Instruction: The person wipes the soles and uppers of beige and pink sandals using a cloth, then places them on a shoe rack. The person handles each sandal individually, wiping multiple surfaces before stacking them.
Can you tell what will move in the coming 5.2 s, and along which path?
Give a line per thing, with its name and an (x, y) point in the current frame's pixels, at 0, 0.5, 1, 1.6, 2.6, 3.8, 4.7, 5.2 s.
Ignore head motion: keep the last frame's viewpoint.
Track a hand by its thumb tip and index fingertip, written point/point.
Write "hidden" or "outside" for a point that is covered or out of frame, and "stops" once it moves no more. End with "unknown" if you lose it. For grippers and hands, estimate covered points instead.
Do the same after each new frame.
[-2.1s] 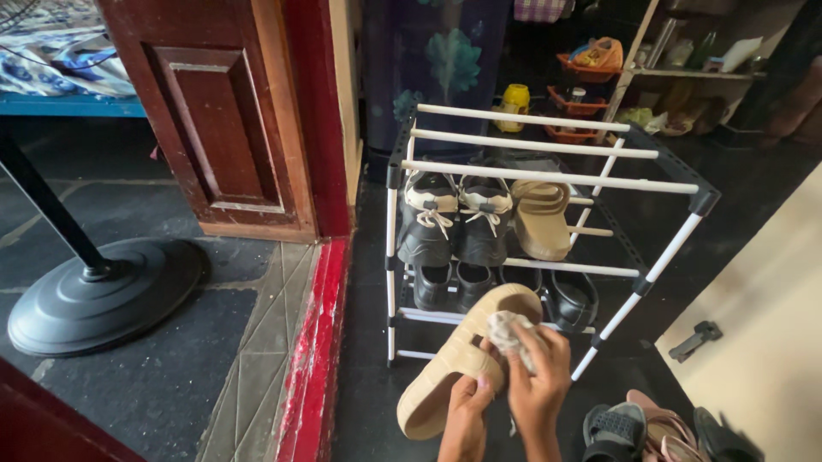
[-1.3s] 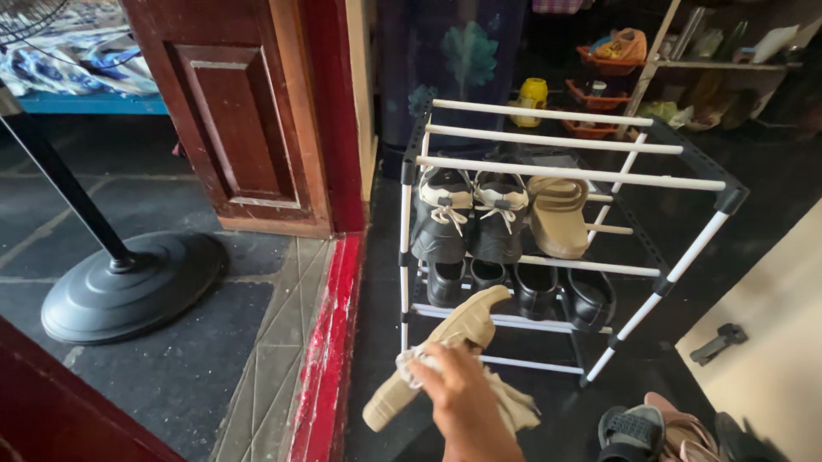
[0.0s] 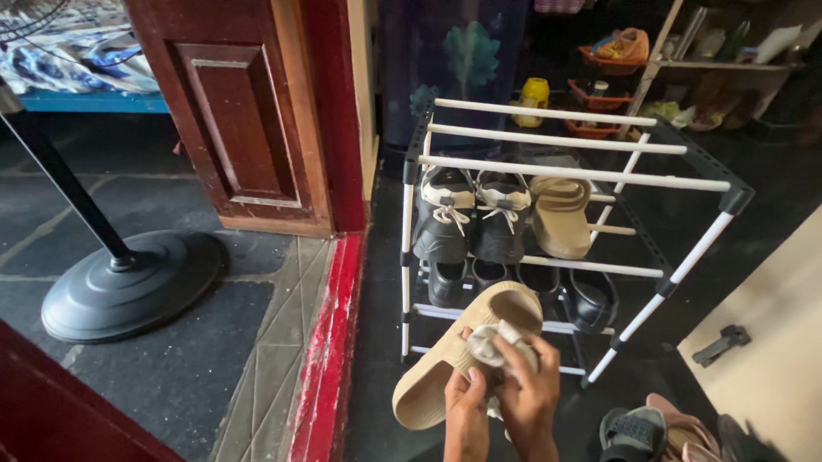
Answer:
beige slide sandal: (460, 353) (461, 359) (464, 336) (414, 347) (403, 347) (426, 368) (432, 355) (435, 349)
off-white cloth: (496, 346) (492, 349) (458, 364) (465, 384) (477, 403) (485, 346) (492, 353) (495, 352)
left hand: (474, 367)/(471, 335) (438, 363)/(461, 331) (411, 371)/(438, 332) (369, 376)/(389, 331) (360, 378)/(371, 345) (452, 366)/(442, 352) (487, 384)/(487, 374) (489, 391)/(491, 382)
right hand: (510, 370)/(503, 341) (508, 371)/(507, 344) (471, 388)/(468, 361) (467, 399)/(465, 375) (497, 378)/(500, 362) (495, 386)/(479, 363) (524, 370)/(504, 340) (522, 373)/(505, 346)

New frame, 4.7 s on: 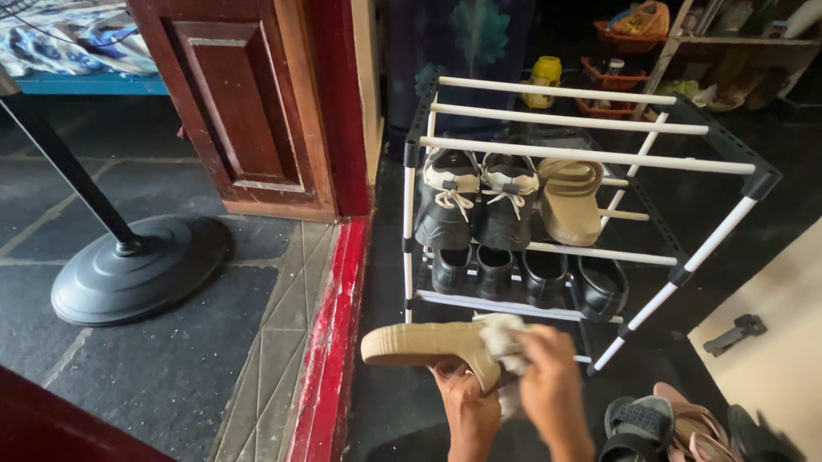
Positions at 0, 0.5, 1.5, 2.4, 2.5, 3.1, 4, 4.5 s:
beige slide sandal: (443, 346) (447, 341) (450, 334) (498, 334) (511, 334) (530, 338) (510, 336) (511, 341)
off-white cloth: (505, 346) (508, 345) (517, 376) (536, 374) (536, 387) (514, 416) (575, 325) (501, 358)
left hand: (499, 377)/(499, 367) (502, 384)/(503, 375) (484, 386)/(496, 366) (495, 389)/(500, 381) (498, 391)/(505, 383) (503, 363)/(488, 354) (497, 368)/(488, 361) (490, 377)/(485, 365)
right hand: (538, 364)/(518, 333) (536, 367)/(518, 339) (509, 380)/(522, 352) (530, 354)/(546, 347) (522, 354)/(545, 353) (530, 362)/(540, 350) (566, 348)/(580, 314) (498, 383)/(486, 371)

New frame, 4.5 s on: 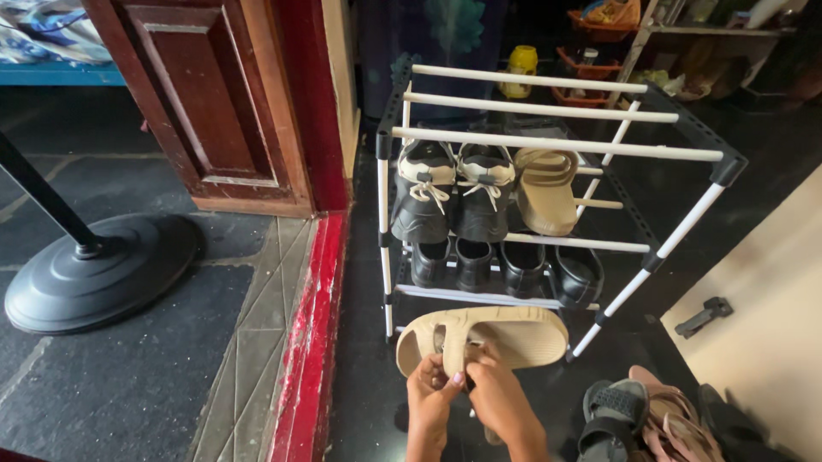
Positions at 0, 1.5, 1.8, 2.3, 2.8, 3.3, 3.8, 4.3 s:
beige slide sandal: (483, 338) (456, 336) (464, 324) (476, 324) (471, 328) (437, 321) (430, 320) (419, 313)
off-white cloth: (473, 355) (504, 332) (551, 329) (461, 418) (468, 345) (549, 345) (477, 313) (493, 360)
left hand: (462, 375)/(456, 363) (466, 381)/(446, 366) (458, 363)/(448, 353) (457, 372)/(447, 354) (454, 370)/(444, 357) (414, 364)/(427, 361) (423, 367)/(440, 361) (412, 358)/(429, 351)
right hand: (470, 381)/(457, 370) (522, 362)/(507, 326) (560, 351)/(578, 327) (460, 373)/(450, 353) (454, 371)/(460, 374) (567, 348)/(567, 326) (472, 348)/(473, 331) (498, 368)/(504, 350)

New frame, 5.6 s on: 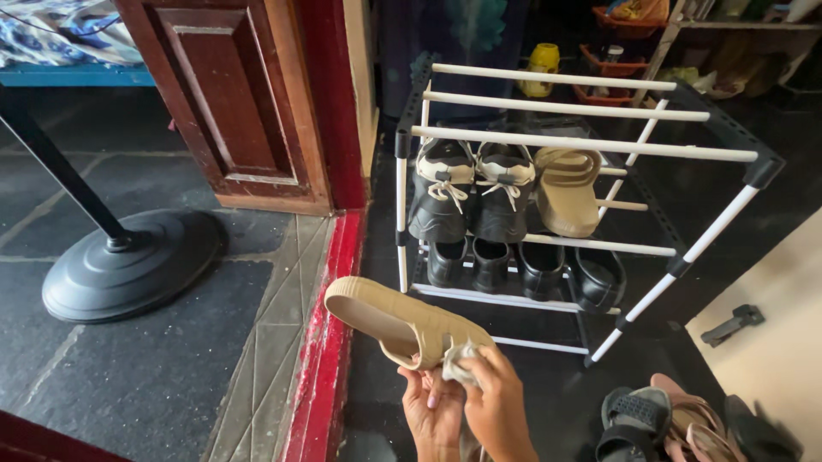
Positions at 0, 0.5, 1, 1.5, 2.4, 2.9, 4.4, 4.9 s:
beige slide sandal: (406, 325) (419, 322) (455, 331) (508, 354) (463, 345) (470, 352) (464, 334) (463, 370)
off-white cloth: (462, 363) (487, 416) (534, 380) (499, 397) (511, 368) (495, 371) (508, 418) (508, 418)
left hand: (399, 369)/(417, 357) (404, 362)/(418, 357) (458, 362)/(454, 359) (495, 386)/(490, 372) (465, 371)/(455, 361) (469, 376)/(457, 362) (434, 362)/(427, 340) (398, 349)/(399, 340)
right hand: (467, 378)/(461, 362) (496, 415)/(491, 406) (548, 380)/(550, 357) (501, 375)/(510, 361) (521, 371)/(533, 366) (487, 375)/(498, 367) (512, 376)/(531, 362) (503, 389)/(515, 374)

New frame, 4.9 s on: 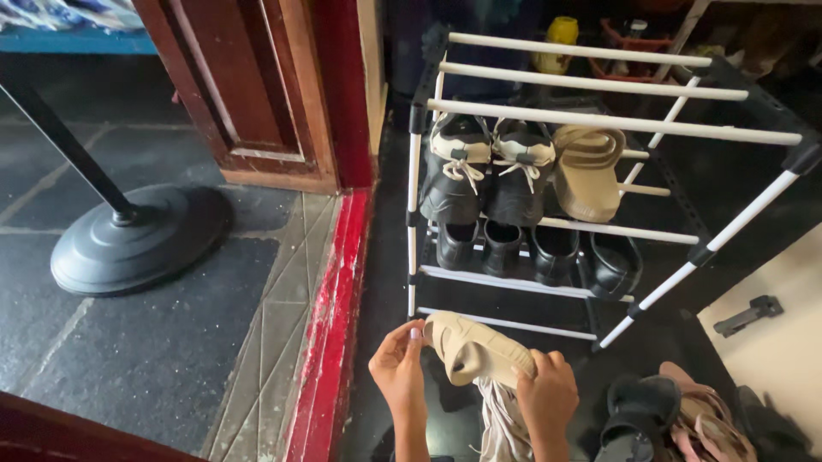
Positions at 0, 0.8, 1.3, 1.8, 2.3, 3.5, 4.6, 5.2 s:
beige slide sandal: (478, 350) (551, 321) (690, 249) (669, 172) (660, 185) (671, 185) stops
pink strappy sandal: (714, 432) (714, 432) (714, 432) (714, 432) (714, 432) (714, 432) (714, 432) outside
pink strappy sandal: (688, 391) (688, 391) (688, 391) (688, 391) (688, 391) (688, 391) (688, 391) (735, 415)
left hand: (414, 327)/(415, 318) (426, 329)/(425, 320) (427, 335)/(426, 327) (432, 330)/(431, 326) (436, 334)/(435, 329) (438, 333)/(436, 327) (453, 342)/(452, 338) (461, 341)/(460, 338)
right hand: (519, 371)/(532, 356) (632, 376)/(627, 369) (708, 326)/(709, 329) (696, 212)/(697, 220) (698, 209)/(692, 225) (604, 223)/(629, 210) (706, 376)/(718, 375) (723, 430)/(730, 433)

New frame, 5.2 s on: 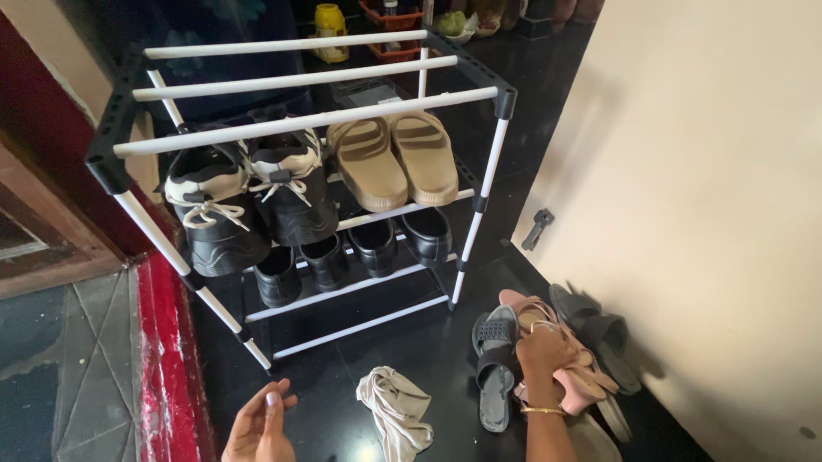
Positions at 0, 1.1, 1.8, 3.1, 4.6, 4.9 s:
off-white cloth: (396, 411) (396, 411) (396, 411) (368, 404) (400, 338) (363, 295)
pink strappy sandal: (578, 372) (226, 431) (240, 424) outside hidden hidden
pink strappy sandal: (537, 321) outside outside outside hidden hidden
left hand: (274, 395)/(274, 390) (245, 393)/(248, 383) (300, 417)/(304, 414) (237, 410)/(252, 375) (173, 427)/(248, 346) (189, 428)/(275, 343)
right hand: (529, 341)/(534, 340) (324, 396)/(325, 394) (315, 412)/(320, 405) (363, 428)/(376, 400) (393, 368)/(418, 323) (376, 339)/(333, 312)

